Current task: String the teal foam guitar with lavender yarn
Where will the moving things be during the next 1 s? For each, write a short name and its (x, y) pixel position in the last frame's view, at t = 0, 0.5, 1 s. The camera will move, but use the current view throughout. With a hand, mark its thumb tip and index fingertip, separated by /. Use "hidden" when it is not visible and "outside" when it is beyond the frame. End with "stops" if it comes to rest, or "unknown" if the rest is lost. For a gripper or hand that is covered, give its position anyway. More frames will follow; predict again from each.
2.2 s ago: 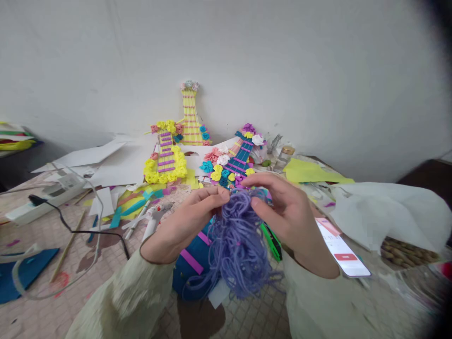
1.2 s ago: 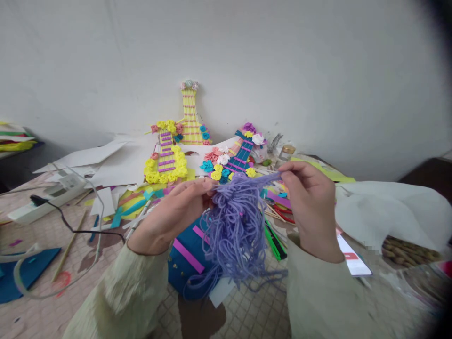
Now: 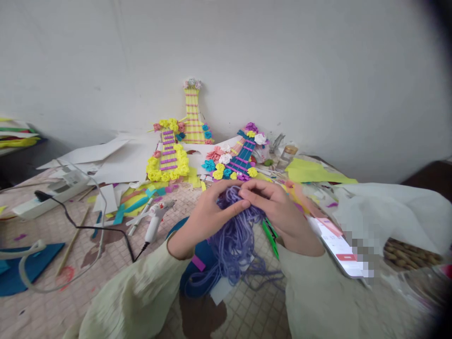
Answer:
lavender yarn bundle: (233, 235) (230, 238) (237, 246)
left hand: (249, 203)/(246, 186) (243, 207)/(241, 205) (250, 210)/(249, 207)
right hand: (242, 191)/(241, 195) (266, 177)/(268, 187) (260, 179)/(263, 187)

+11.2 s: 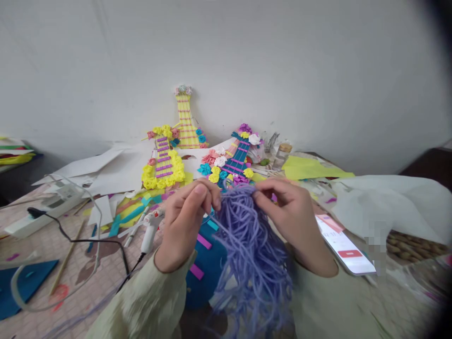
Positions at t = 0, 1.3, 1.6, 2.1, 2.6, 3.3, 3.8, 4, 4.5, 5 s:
lavender yarn bundle: (251, 252) (243, 238) (244, 239) (238, 240) (243, 238) (242, 235) (232, 240) (235, 243) (238, 238) (246, 232)
left hand: (204, 188)/(210, 217) (217, 194)/(225, 192) (237, 210)/(236, 209) (227, 199)/(225, 203) (230, 199)/(227, 203) (232, 203)/(229, 209) (229, 200)/(230, 204) (230, 200)/(232, 203) (234, 204)/(235, 210) (235, 202)/(234, 211)
right hand: (258, 192)/(253, 192) (255, 188)/(255, 195) (251, 193)/(251, 195) (240, 209)/(235, 186) (248, 203)/(242, 189) (248, 200)/(246, 187) (238, 211)/(232, 185) (236, 208)/(230, 196) (236, 208)/(226, 193) (252, 185)/(244, 180)

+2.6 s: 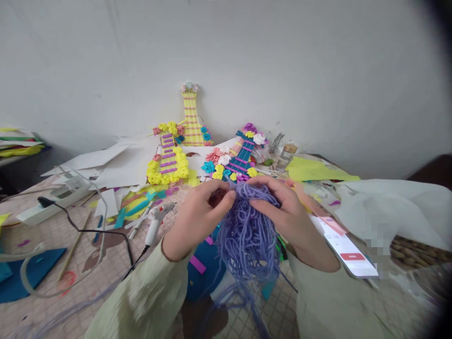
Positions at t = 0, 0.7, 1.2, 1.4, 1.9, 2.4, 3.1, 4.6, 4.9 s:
lavender yarn bundle: (247, 234) (246, 231) (237, 235) (239, 238) (242, 234) (250, 228) (252, 232) (232, 241) (231, 244)
left hand: (236, 195)/(232, 199) (237, 199)/(234, 205) (234, 196)/(235, 200) (236, 196)/(238, 199) (239, 201)/(240, 206) (241, 199)/(239, 207) (229, 200)/(226, 209) (233, 196)/(230, 205) (233, 197)/(236, 203)
right hand: (253, 200)/(248, 186) (253, 197)/(252, 184) (243, 207)/(238, 181) (241, 204)/(235, 192) (241, 204)/(231, 189) (257, 182)/(249, 178) (301, 163)/(298, 166) (275, 203)/(268, 189) (231, 225)/(230, 216)

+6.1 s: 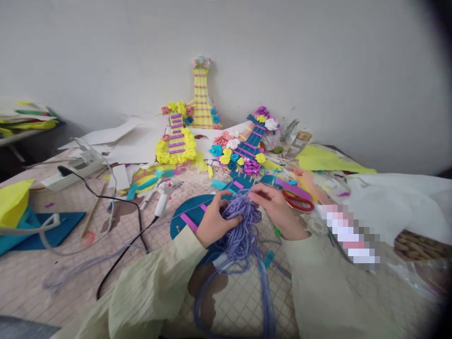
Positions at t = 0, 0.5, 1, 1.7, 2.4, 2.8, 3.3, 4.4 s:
lavender yarn bundle: (242, 226) (243, 227) (240, 228) (271, 209) (276, 208) (259, 215) (246, 226) (248, 226)
left hand: (243, 219)/(235, 197) (243, 225)/(237, 203) (231, 209)/(230, 214) (245, 232)/(244, 228) (177, 180)/(173, 203) (212, 195)/(215, 193) (235, 215)/(237, 206) (238, 226)/(238, 228)
right hand: (249, 195)/(249, 196) (261, 200)/(259, 196) (249, 207)/(247, 206) (300, 187)/(299, 183) (302, 188)/(300, 184) (276, 199)/(274, 197) (255, 214)/(250, 209) (252, 208)/(252, 209)

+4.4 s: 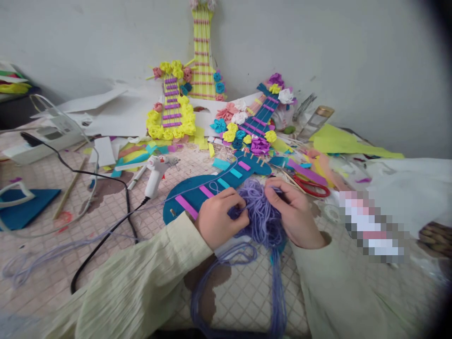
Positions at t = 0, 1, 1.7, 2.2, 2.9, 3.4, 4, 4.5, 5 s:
lavender yarn bundle: (258, 212) (258, 212) (264, 210) (267, 208) (262, 218) stops
left hand: (244, 212)/(245, 214) (240, 200)/(239, 204) (244, 215)/(242, 216) (237, 207)/(236, 210) (245, 210)/(248, 213) (252, 212)/(247, 205) (245, 209)/(252, 207) (246, 216)/(253, 214) (249, 212)/(247, 211)
right hand: (265, 191)/(264, 192) (265, 193)/(264, 182) (276, 189)/(269, 180) (313, 169)/(308, 166) (258, 215)/(251, 200) (262, 207)/(256, 203) (254, 215)/(248, 206) (264, 204)/(258, 199) (259, 207)/(253, 203)

